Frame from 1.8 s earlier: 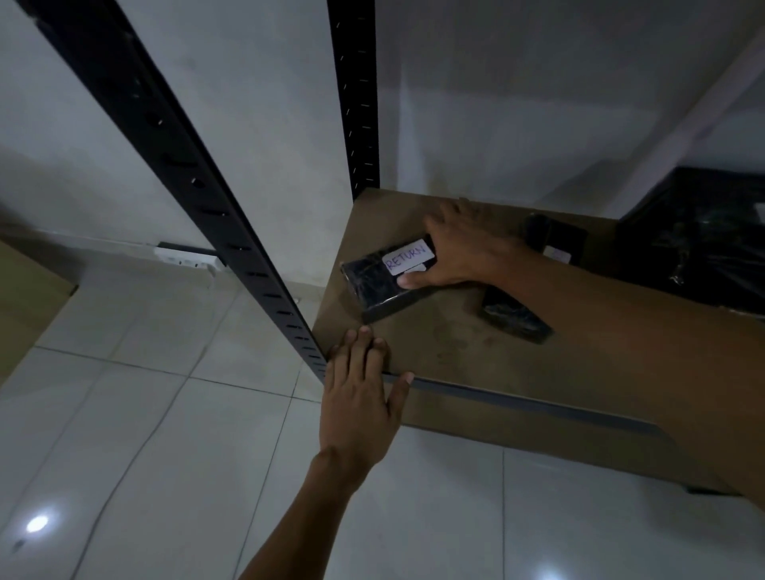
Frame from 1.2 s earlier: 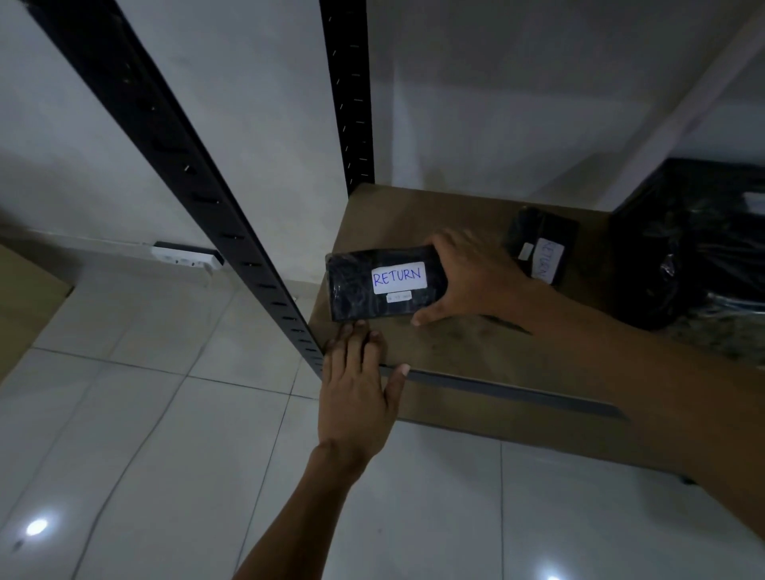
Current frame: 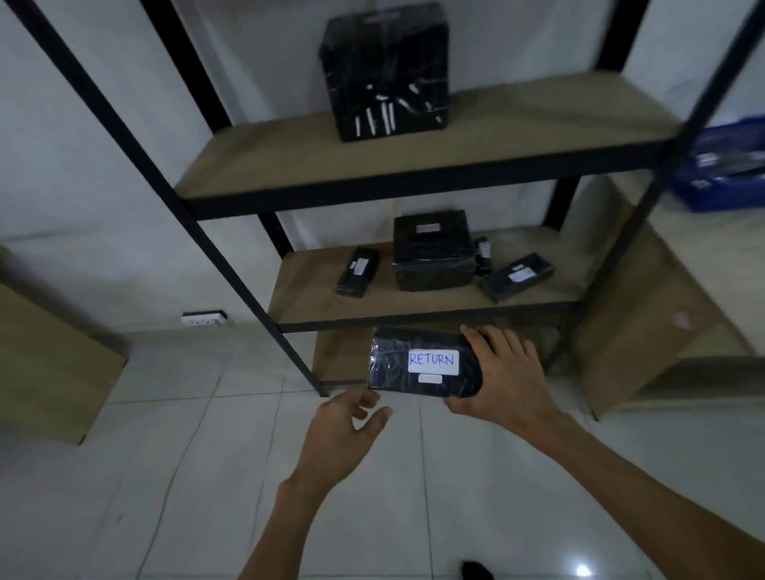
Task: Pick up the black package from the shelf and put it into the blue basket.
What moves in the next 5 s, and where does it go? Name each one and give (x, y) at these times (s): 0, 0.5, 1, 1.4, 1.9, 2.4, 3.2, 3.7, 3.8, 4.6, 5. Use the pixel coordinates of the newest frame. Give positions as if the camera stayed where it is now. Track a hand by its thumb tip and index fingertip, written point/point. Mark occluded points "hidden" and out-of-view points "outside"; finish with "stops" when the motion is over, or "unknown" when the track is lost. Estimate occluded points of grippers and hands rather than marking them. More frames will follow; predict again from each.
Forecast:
black rectangular package with RETURN label: (426, 362) outside outside outside outside outside outside outside outside outside outside
left hand: (389, 410)/(380, 402) outside/(649, 560) outside outside outside outside outside outside outside outside outside
right hand: (445, 407)/(469, 340) outside outside outside outside outside outside outside outside outside outside

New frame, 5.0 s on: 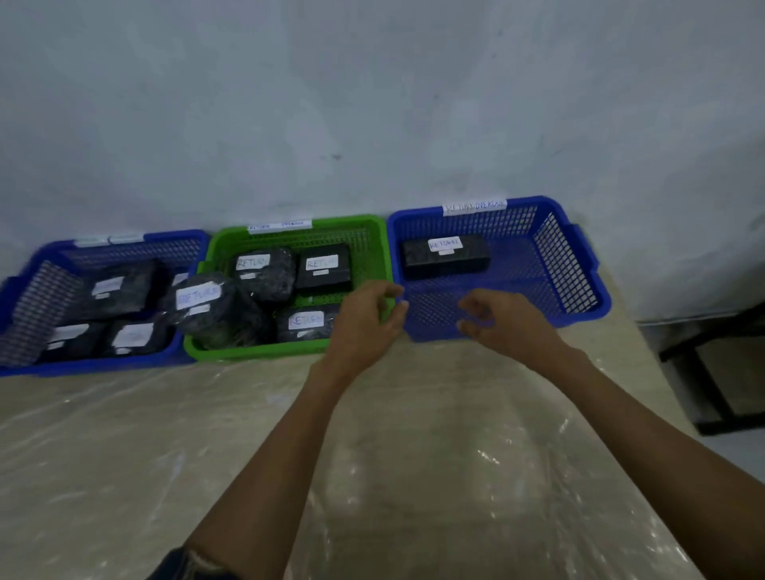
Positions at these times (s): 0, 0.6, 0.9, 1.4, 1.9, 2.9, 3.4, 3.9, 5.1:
left hand: (402, 304)/(400, 294) outside outside outside outside outside outside outside outside
right hand: (459, 324)/(461, 305) outside outside outside outside outside outside outside outside

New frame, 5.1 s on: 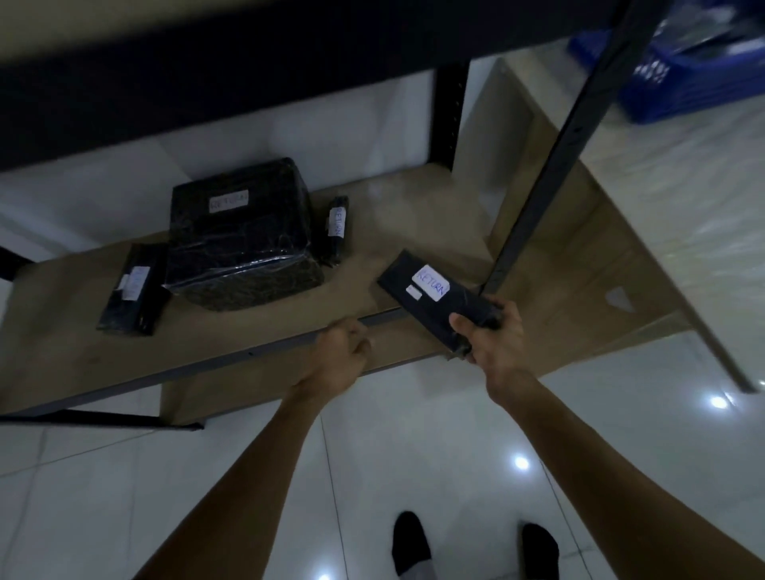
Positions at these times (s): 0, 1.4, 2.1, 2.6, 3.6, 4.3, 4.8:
long flat black package with RETURN label: (438, 299) outside outside outside outside outside outside
left hand: (367, 342)/(366, 336) outside outside outside outside outside outside
right hand: (450, 317)/(477, 298) outside outside outside outside outside outside

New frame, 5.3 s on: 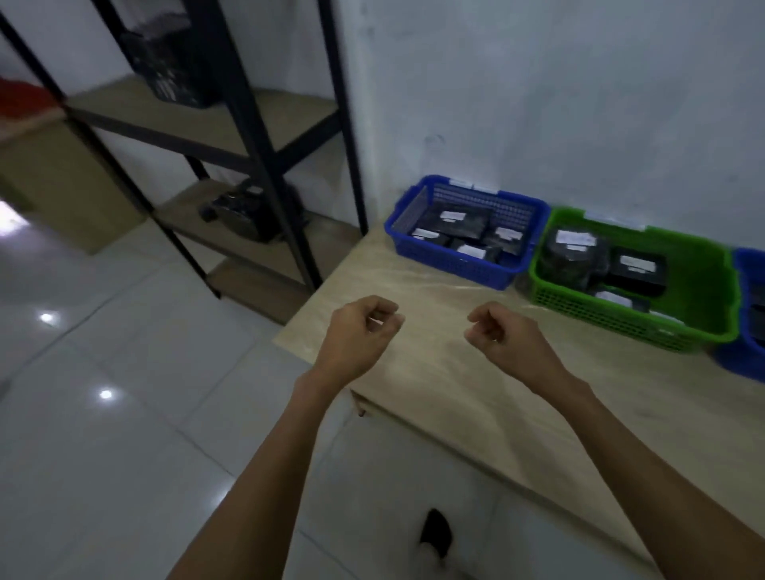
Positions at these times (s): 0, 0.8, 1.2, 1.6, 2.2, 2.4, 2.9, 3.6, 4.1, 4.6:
small slim black package with RETURN label: (286, 227) (286, 227) (286, 227) (286, 227) (286, 225) (282, 233) (275, 254) (254, 263) (203, 283) (199, 365)
left hand: (400, 315)/(397, 310) (177, 249)/(181, 252) (193, 238)/(193, 238) (240, 258)/(246, 247) (248, 272)/(259, 252) (247, 271)/(259, 253) (250, 275)/(259, 253) (224, 271)/(231, 267) (168, 286)/(177, 281) (152, 360)/(168, 351)
right hand: (467, 334)/(470, 324) (220, 266)/(219, 263) (227, 246)/(228, 245) (256, 255)/(262, 249) (271, 238)/(282, 228) (275, 239)/(287, 237) (276, 265)/(281, 252) (256, 276)/(260, 262) (199, 305)/(213, 284) (190, 401)/(212, 368)

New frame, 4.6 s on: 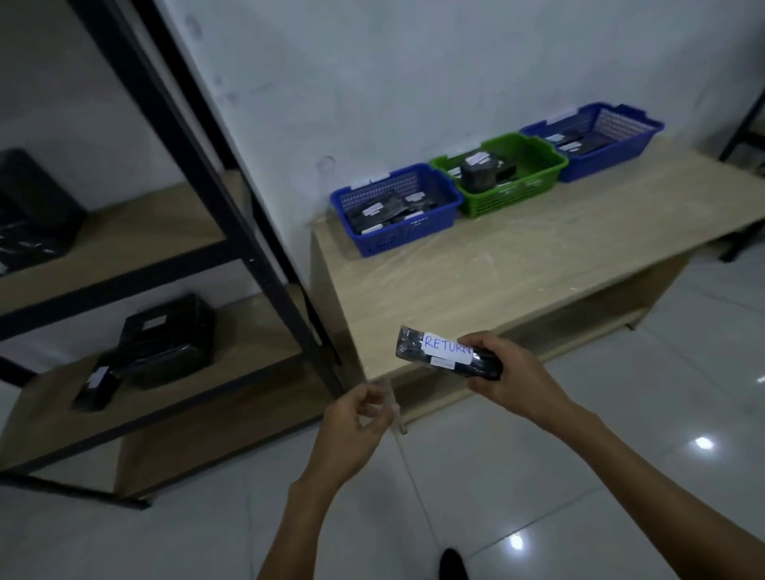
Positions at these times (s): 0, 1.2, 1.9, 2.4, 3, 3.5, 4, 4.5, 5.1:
small slim black package with RETURN label: (448, 353) (676, 157) (607, 128) (586, 157) (592, 149) (614, 123) hidden hidden hidden
left hand: (395, 406)/(389, 396) (627, 190)/(619, 188) (591, 147)/(568, 141) (589, 151)/(559, 148) (588, 150)/(561, 146) (567, 165)/(551, 168) (497, 258)/(481, 262) (315, 355)/(305, 358) (97, 451)/(98, 449)
right hand: (468, 384)/(458, 345) (693, 172)/(686, 151) (623, 134)/(609, 122) (599, 154)/(588, 153) (598, 145)/(593, 143) (585, 151)/(579, 149) (528, 233)/(525, 231) (356, 313)/(353, 312) (185, 413)/(182, 409)

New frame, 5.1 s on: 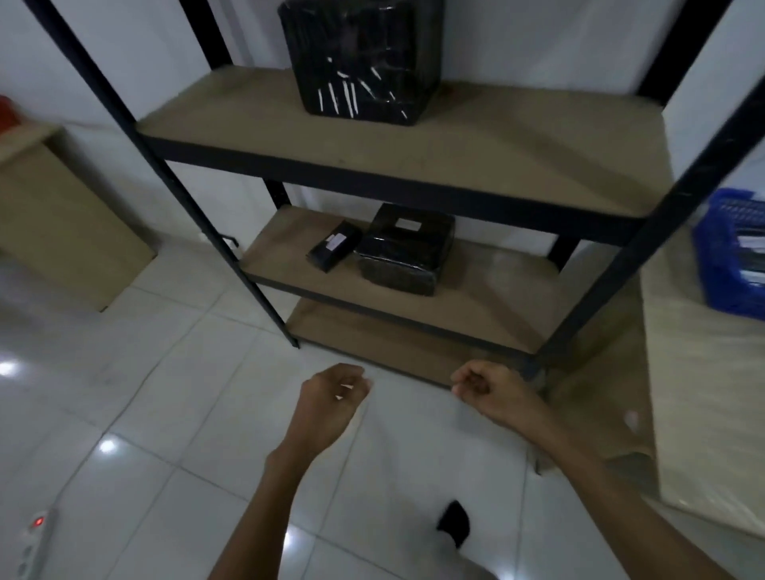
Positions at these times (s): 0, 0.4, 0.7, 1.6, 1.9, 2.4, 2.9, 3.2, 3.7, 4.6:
thick black oblong package with RETURN label: (335, 245) (335, 245) (335, 245) (333, 246) (324, 267) (296, 302) (303, 447) (442, 548) outside outside
left hand: (369, 377)/(364, 369) (311, 312)/(310, 308) (303, 280)/(307, 280) (332, 264)/(317, 251) (321, 285)/(307, 272) (295, 332)/(287, 307) (281, 549)/(289, 439) outside/(424, 529) outside outside
right hand: (453, 391)/(454, 387) (361, 331)/(360, 326) (335, 314)/(342, 301) (337, 321)/(346, 287) (335, 322)/(346, 292) (312, 358)/(326, 334) outside/(373, 549) outside outside outside

